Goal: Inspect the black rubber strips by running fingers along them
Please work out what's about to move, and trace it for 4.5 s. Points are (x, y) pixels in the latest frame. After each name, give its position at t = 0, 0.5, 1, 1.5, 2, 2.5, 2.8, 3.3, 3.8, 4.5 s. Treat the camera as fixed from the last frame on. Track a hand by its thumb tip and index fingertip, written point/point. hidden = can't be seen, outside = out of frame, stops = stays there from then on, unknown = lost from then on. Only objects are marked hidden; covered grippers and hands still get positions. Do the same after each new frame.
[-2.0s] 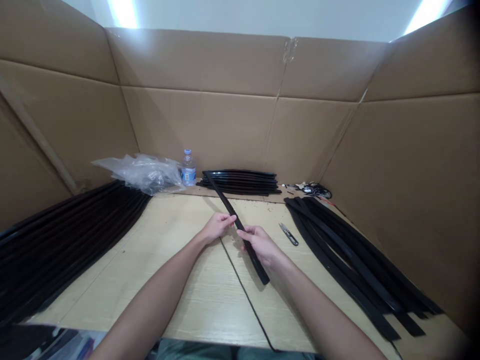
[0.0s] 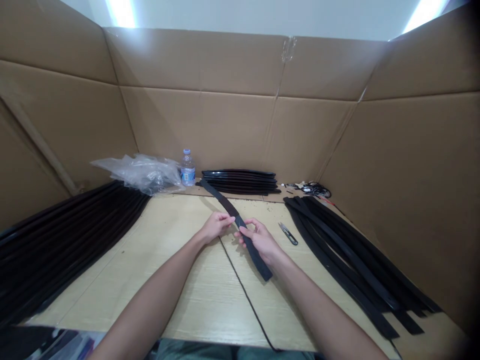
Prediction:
curved black strip: (239, 219) (236, 221) (236, 224) (239, 223) (237, 218) (238, 216) (232, 218) (225, 220) (240, 214) (234, 218)
right hand: (240, 225)/(244, 225) (238, 229)/(237, 226) (236, 233)/(238, 236) (235, 239)/(243, 235) (243, 224)/(244, 227) (243, 221)/(241, 227) (236, 229)/(235, 236) (233, 232)/(234, 241) (244, 221)/(243, 232) (243, 225)/(242, 229)

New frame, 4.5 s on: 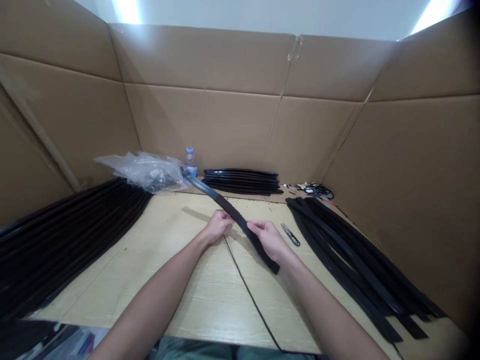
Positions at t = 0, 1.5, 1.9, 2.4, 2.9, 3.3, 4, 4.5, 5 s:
curved black strip: (237, 217) (239, 223) (240, 223) (233, 225) (228, 227) (228, 227) (235, 223) (243, 218) (248, 216)
right hand: (246, 225)/(245, 228) (242, 233)/(244, 227) (241, 238)/(239, 231) (240, 243)/(236, 236) (239, 247)/(235, 241) (237, 248)/(236, 239) (236, 240)/(245, 233) (245, 221)/(250, 228) (249, 218)/(253, 222)

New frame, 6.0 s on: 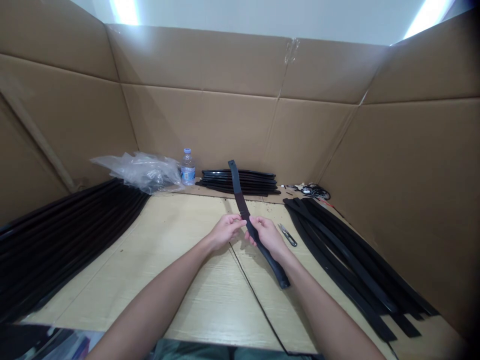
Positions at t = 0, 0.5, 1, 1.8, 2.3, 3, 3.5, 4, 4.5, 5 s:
curved black strip: (247, 218) (247, 220) (246, 221) (244, 218) (246, 219) (246, 221) (248, 221) (242, 219) (239, 223) (236, 217)
left hand: (248, 222)/(246, 226) (248, 222)/(244, 229) (245, 220)/(241, 227) (246, 218)/(244, 223) (244, 220)/(245, 226) (244, 218)/(240, 223) (246, 221)/(245, 225) (240, 218)/(236, 223) (237, 219)/(234, 222) (232, 215)/(228, 223)
right hand: (250, 216)/(248, 227) (249, 217)/(248, 235) (248, 216)/(248, 238) (244, 220)/(244, 229) (243, 223)/(251, 227) (249, 215)/(248, 223) (251, 215)/(249, 223) (246, 220)/(248, 226) (240, 234)/(238, 238) (248, 222)/(243, 231)

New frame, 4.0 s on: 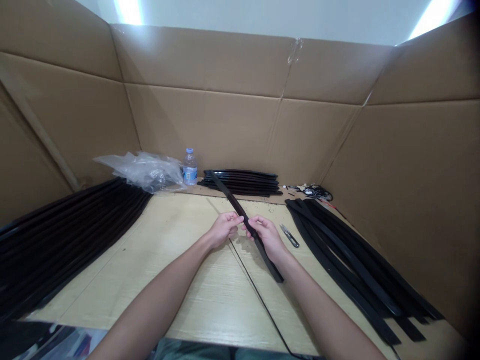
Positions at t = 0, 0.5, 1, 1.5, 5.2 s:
curved black strip: (245, 219) (242, 223) (239, 217) (238, 220) (213, 203)
long thin dark cord: (258, 293) (259, 293) (258, 293) (260, 295) (322, 182)
left hand: (243, 218)/(239, 223) (240, 220)/(236, 222) (235, 215)/(230, 223) (238, 214)/(230, 224) (219, 203)/(213, 209)
right hand: (249, 220)/(251, 226) (243, 234)/(241, 238) (251, 222)/(246, 231) (244, 232)/(247, 237) unknown

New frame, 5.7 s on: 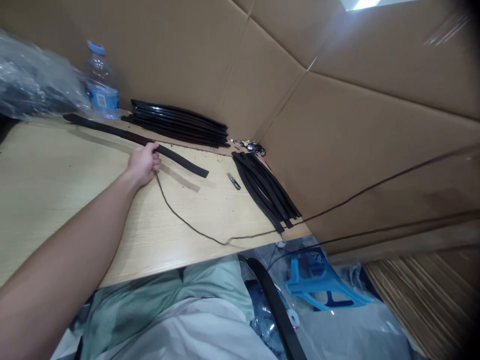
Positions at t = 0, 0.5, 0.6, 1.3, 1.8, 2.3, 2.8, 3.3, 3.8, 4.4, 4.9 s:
curved black strip: (150, 145) (154, 146) (157, 147) (189, 159) (191, 163) (192, 163) (196, 165) stops
long thin dark cord: (255, 236) (213, 219) (200, 223) (201, 221) (204, 224) stops
left hand: (159, 145)/(152, 152) (162, 146)/(154, 154) (163, 145)/(155, 155) (186, 155)/(179, 165) (189, 159)/(182, 169) (191, 160)/(185, 169) (192, 162)/(186, 172) (191, 160)/(184, 170) (195, 162)/(189, 174) stops

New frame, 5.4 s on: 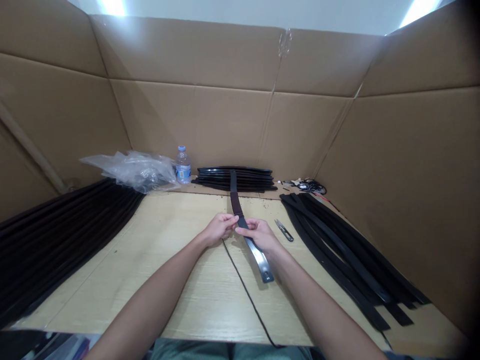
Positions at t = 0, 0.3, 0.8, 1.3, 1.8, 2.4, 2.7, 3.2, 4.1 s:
right hand: (237, 230)/(237, 225) (241, 219)/(243, 223) (239, 224)/(241, 227) (241, 219)/(241, 221) (240, 221)/(244, 223) (239, 222)/(240, 224) (243, 216)/(241, 223) (237, 226)/(245, 224) (241, 220)/(243, 223)

